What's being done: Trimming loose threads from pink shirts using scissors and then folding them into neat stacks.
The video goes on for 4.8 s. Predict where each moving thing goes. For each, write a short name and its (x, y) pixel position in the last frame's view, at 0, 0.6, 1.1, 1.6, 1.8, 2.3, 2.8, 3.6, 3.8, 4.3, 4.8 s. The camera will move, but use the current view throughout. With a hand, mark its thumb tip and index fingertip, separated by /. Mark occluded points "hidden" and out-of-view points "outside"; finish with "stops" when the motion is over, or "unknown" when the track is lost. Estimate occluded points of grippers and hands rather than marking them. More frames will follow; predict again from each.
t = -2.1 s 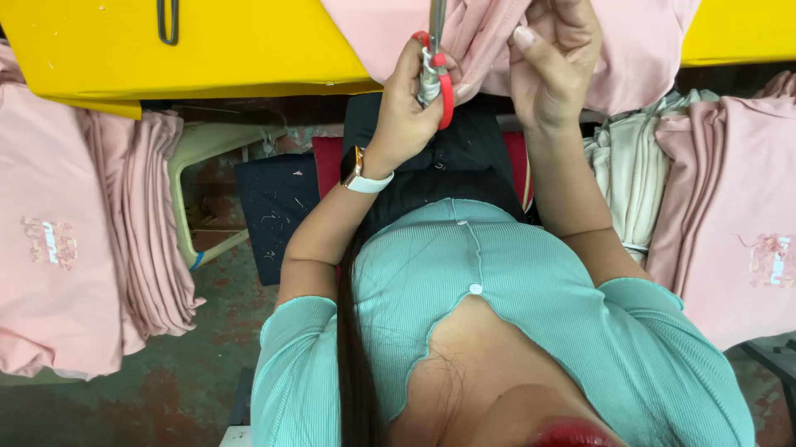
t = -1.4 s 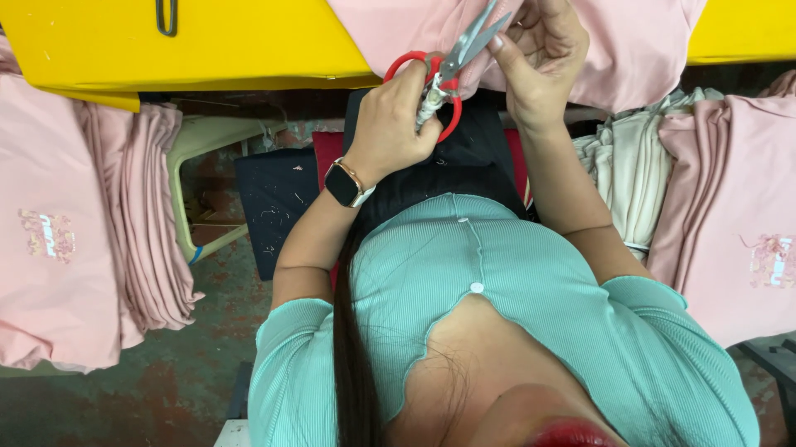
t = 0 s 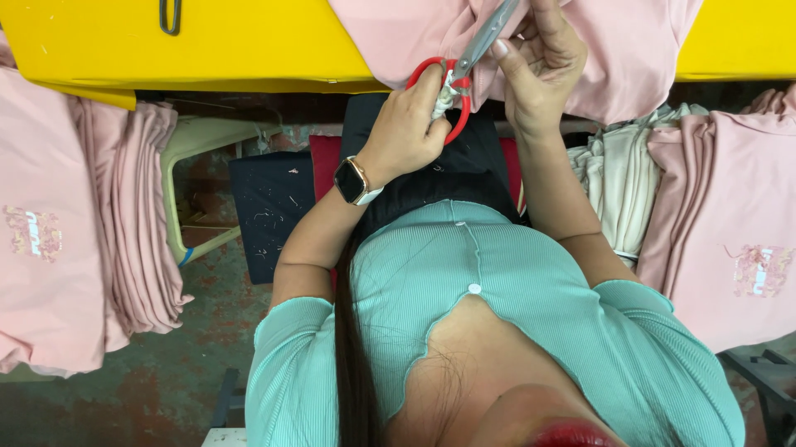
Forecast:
red-handled scissors: (458, 75) (461, 73) (464, 72) (465, 69) (464, 68) (516, 8) (464, 10) (450, 59) (450, 69) (473, 60) (477, 61)
pink FUBU shirt: (516, 50) (514, 51) (513, 49) (512, 51) (513, 50) (545, 32) outside (567, 39) (565, 41) (562, 39) (565, 35)
left hand: (435, 118)/(445, 82) (437, 116)/(449, 81) (441, 118)/(447, 74) (442, 116)/(450, 78) (441, 113)/(453, 84) (527, 18)/outside (468, 56)/(465, 19) (452, 95)/(452, 65) (438, 106)/(439, 79) (452, 99)/(459, 58) (455, 103)/(464, 63)
right hand: (496, 43)/outside (502, 41)/outside (505, 36)/outside (497, 40)/outside (495, 41)/outside outside outside (522, 17)/outside (519, 23)/outside (513, 31)/outside (531, 19)/outside

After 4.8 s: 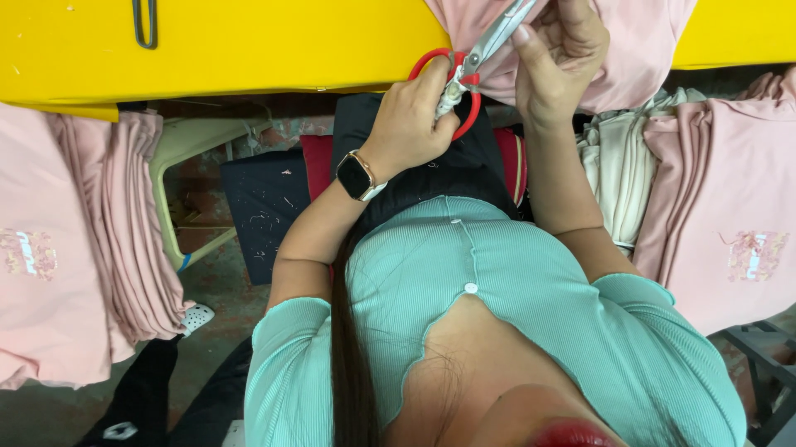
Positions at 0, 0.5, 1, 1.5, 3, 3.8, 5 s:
right hand: (520, 28)/outside (510, 37)/outside (506, 43)/outside (524, 25)/outside (526, 22)/outside (513, 27)/outside (515, 25)/outside

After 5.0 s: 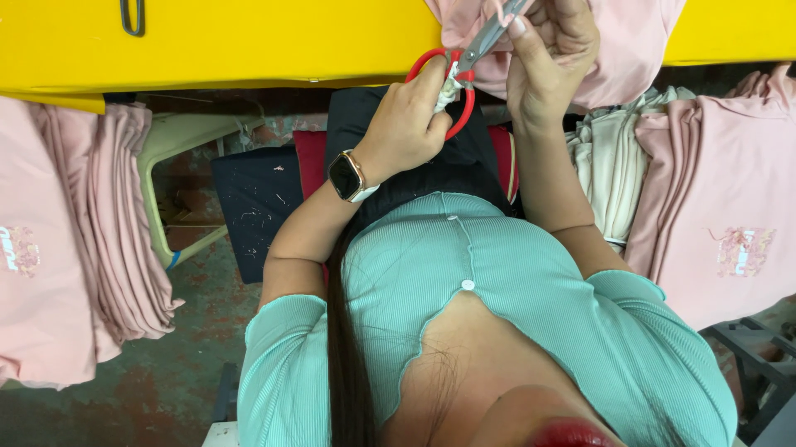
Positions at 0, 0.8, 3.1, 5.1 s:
red-handled scissors: (461, 67) (460, 66) outside outside
pink FUBU shirt: (551, 45) (550, 45) outside outside
left hand: (439, 111)/(450, 74) (439, 111)/(448, 71) outside outside
right hand: (511, 17)/outside (508, 18)/outside outside unknown

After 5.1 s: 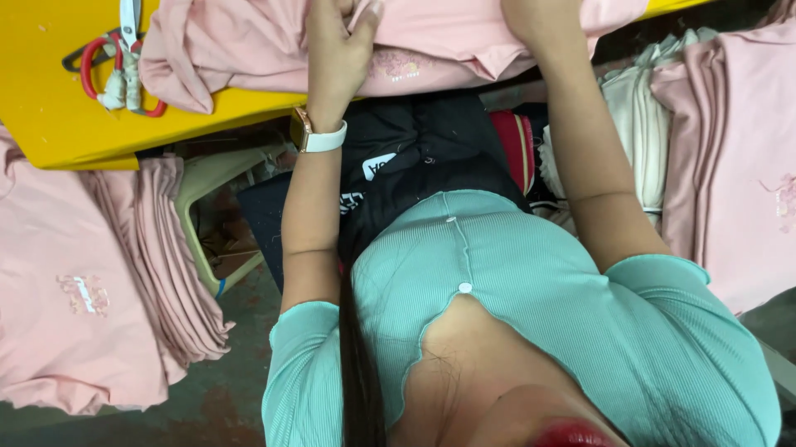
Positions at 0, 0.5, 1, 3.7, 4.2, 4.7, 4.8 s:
red-handled scissors: (124, 60) (124, 60) (124, 60) (123, 75) (276, 25) outside outside
pink FUBU shirt: (398, 40) (352, 60) (409, 55) (390, 20) (388, 36) (413, 29) (417, 30)
left hand: outside/(358, 22) (458, 68)/(471, 47) (392, 22)/(391, 38) (102, 81)/(71, 65) unknown

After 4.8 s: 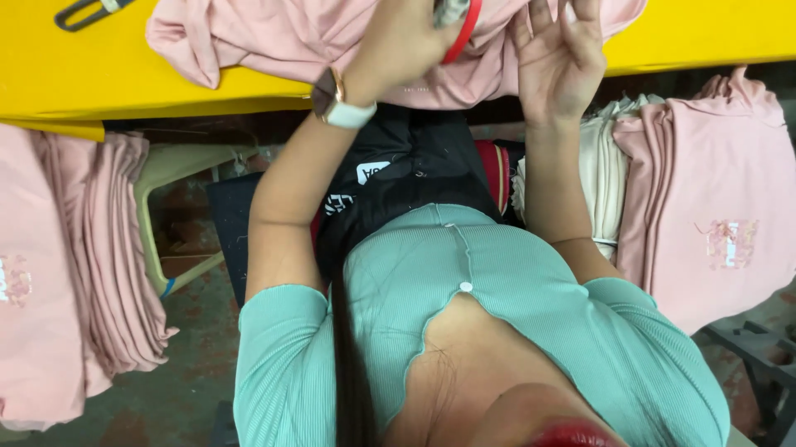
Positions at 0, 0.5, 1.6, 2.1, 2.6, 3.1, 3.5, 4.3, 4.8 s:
red-handled scissors: (458, 20) (414, 82) (452, 93) (458, 92) (460, 95) (467, 87) stops
pink FUBU shirt: (429, 52) (420, 64) (400, 69) stops
left hand: (465, 21)/(456, 4) (432, 96)/(421, 61) (430, 134)/(440, 92) (435, 133)/(445, 91) (434, 136)/(446, 97) (444, 132)/(455, 88) (436, 134)/(448, 100) (438, 137)/(451, 99) (440, 136)/(456, 103)
right hand: (563, 14)/outside (486, 57)/(507, 17) (489, 66)/(521, 24) (500, 65)/(530, 21) (511, 54)/(524, 23) (500, 62)/(527, 18) (513, 46)/(527, 26) (516, 50)/(531, 23) (504, 59)/(531, 18)

